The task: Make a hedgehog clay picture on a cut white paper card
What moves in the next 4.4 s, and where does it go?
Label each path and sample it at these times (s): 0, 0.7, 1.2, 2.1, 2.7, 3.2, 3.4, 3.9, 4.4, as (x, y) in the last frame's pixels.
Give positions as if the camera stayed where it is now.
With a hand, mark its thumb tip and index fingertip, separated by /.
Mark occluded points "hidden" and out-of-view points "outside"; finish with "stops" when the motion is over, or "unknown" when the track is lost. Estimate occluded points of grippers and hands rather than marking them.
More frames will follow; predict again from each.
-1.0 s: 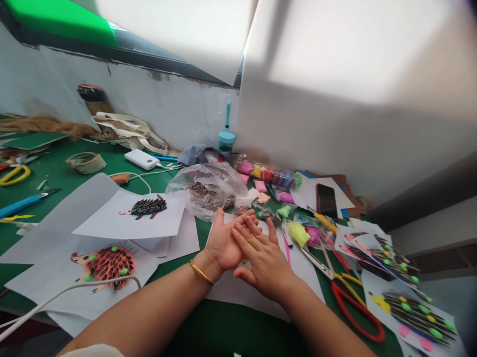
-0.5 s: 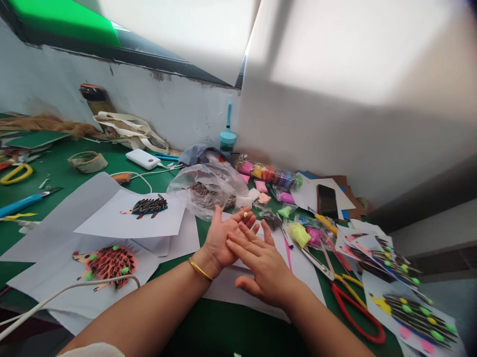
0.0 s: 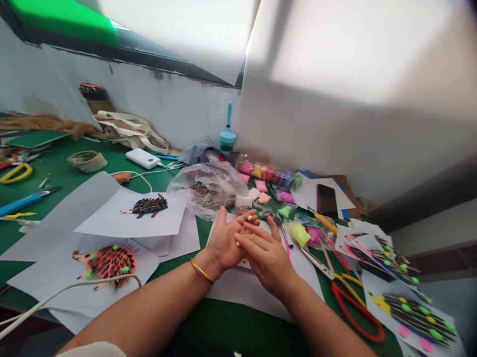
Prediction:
small yellow clay ball: (238, 244) (267, 231) (256, 237) stops
small yellow clay ball: (250, 218) hidden hidden hidden hidden (234, 240) (235, 240) (237, 239) hidden
left hand: (227, 207)/(255, 212) (239, 209)/(240, 204) (240, 209)/(239, 209) (251, 215)/(251, 220) (261, 226)/(258, 231) (221, 207)/(248, 206) (224, 210)/(250, 211) stops
right hand: (245, 250)/(232, 237) (269, 231)/(266, 229) (259, 235)/(256, 237) (268, 228)/(260, 221) (260, 237)/(255, 227) (234, 276)/(231, 235) (230, 291)/(228, 236) (238, 274)/(236, 230) (228, 288)/(230, 234)

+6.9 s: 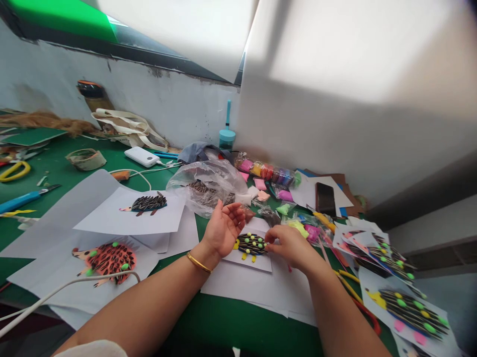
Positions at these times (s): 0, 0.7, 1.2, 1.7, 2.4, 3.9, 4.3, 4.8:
hedgehog picture card with yellow head: (250, 247) (250, 247) (247, 246) (248, 248) (262, 262) (384, 252) (391, 256) (391, 256)
left hand: (221, 201)/(238, 204) (219, 199)/(235, 203) (240, 217)/(241, 216) (236, 230)/(236, 231) (245, 237)/(243, 239) (254, 231)/(253, 235) (261, 267)/(267, 252) (259, 274)/(269, 253)
right hand: (267, 246)/(266, 244) (269, 234)/(268, 239) (270, 235)/(267, 238) (271, 239)/(267, 244) (281, 249)/(277, 250) (437, 258)/(424, 252) (316, 246)/(308, 241) (259, 235)/(249, 229)

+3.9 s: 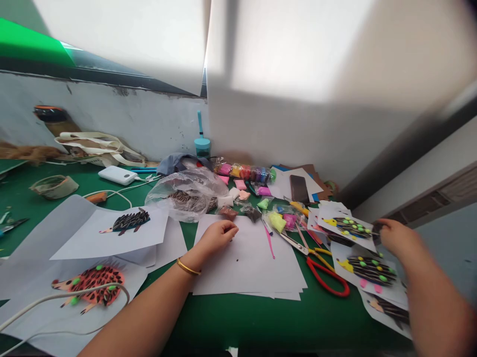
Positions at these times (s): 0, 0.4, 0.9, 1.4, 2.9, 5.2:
blank white paper sheet: (248, 260) (248, 260) (248, 260) (248, 260) (248, 260) (276, 196)
left hand: (237, 230)/(237, 234) (247, 261)/(252, 247) (246, 269)/(253, 247) (235, 265)/(236, 255) (219, 233)/(219, 232) (231, 243)/(232, 227)
right hand: (385, 223)/(377, 221) (291, 232)/(285, 230) (243, 233)/(233, 229) (252, 215)/(244, 214) (241, 297)/(237, 283) (303, 207)/(301, 203)

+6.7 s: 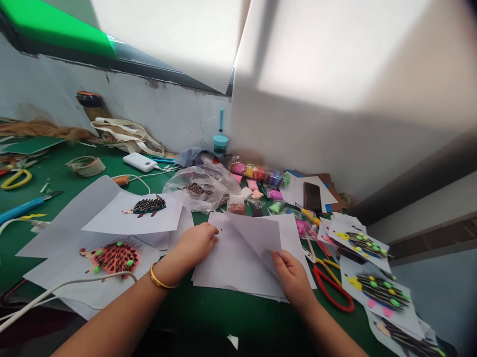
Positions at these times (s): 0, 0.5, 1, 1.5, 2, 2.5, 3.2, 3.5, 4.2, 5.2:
blank white paper sheet: (262, 240) (265, 241) (258, 249) (258, 242) (272, 216) (251, 217) (274, 222) (284, 211) (237, 262) (259, 213)
left hand: (215, 237)/(218, 235) (218, 220)/(218, 221) (218, 215)/(219, 215) (219, 269)/(222, 264) (227, 257)/(229, 252) (237, 289)/(241, 289) (244, 323)/(250, 289) (244, 308)/(256, 265) (229, 211)/(245, 221) (233, 218)/(236, 210)
right hand: (273, 253)/(263, 258) (267, 259)/(259, 262) (246, 292)/(246, 276) (254, 272)/(253, 276) (289, 230)/(283, 232) (278, 247)/(265, 241) (299, 233)/(292, 227) (309, 240)/(302, 229) (263, 289)/(269, 299) (285, 216)/(280, 213)

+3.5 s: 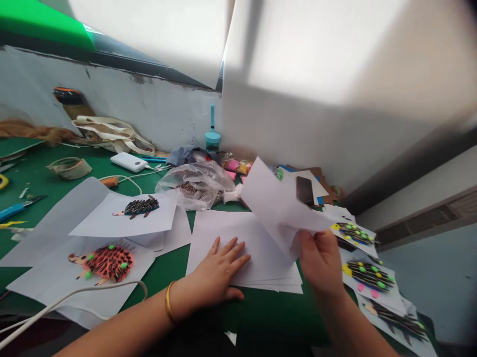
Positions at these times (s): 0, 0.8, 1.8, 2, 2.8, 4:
blank white paper sheet: (277, 205) (233, 258) (253, 208) (252, 210) (251, 215) (248, 228)
left hand: (242, 302)/(252, 260) (223, 209)/(240, 217) (228, 215)/(230, 208) (225, 209)/(230, 207) (226, 209)/(225, 208) (235, 216)/(234, 208)
right hand: (302, 232)/(295, 222) (259, 283)/(265, 292) (279, 211)/(274, 208) (276, 211)/(272, 210) (280, 215)/(292, 199) (260, 224)/(261, 229)

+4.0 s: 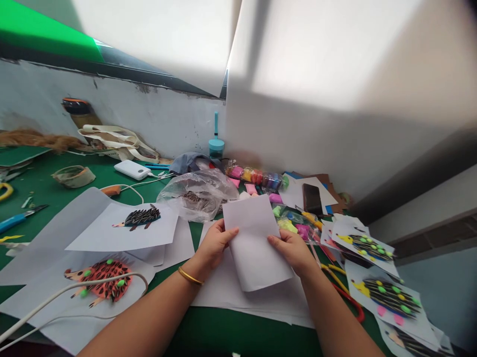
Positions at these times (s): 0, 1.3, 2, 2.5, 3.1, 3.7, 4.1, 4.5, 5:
blank white paper sheet: (255, 241) (255, 241) (259, 237) (257, 242) (253, 248) (254, 248) (259, 233) (263, 226) (270, 220)
left hand: (241, 229)/(240, 219) (241, 228)/(239, 221) (240, 230)/(239, 233) (236, 224)/(237, 225) (229, 217)/(227, 220) (223, 213)/(227, 211) (241, 227)/(235, 237) (243, 231)/(237, 241) (243, 233)/(237, 246)
right hand: (268, 237)/(268, 242) (268, 238)/(267, 241) (273, 235)/(270, 236) (269, 239)/(269, 242) (266, 245)/(269, 249) (268, 244)/(268, 246) (273, 234)/(272, 237) (277, 231)/(275, 234) (283, 227)/(281, 231)

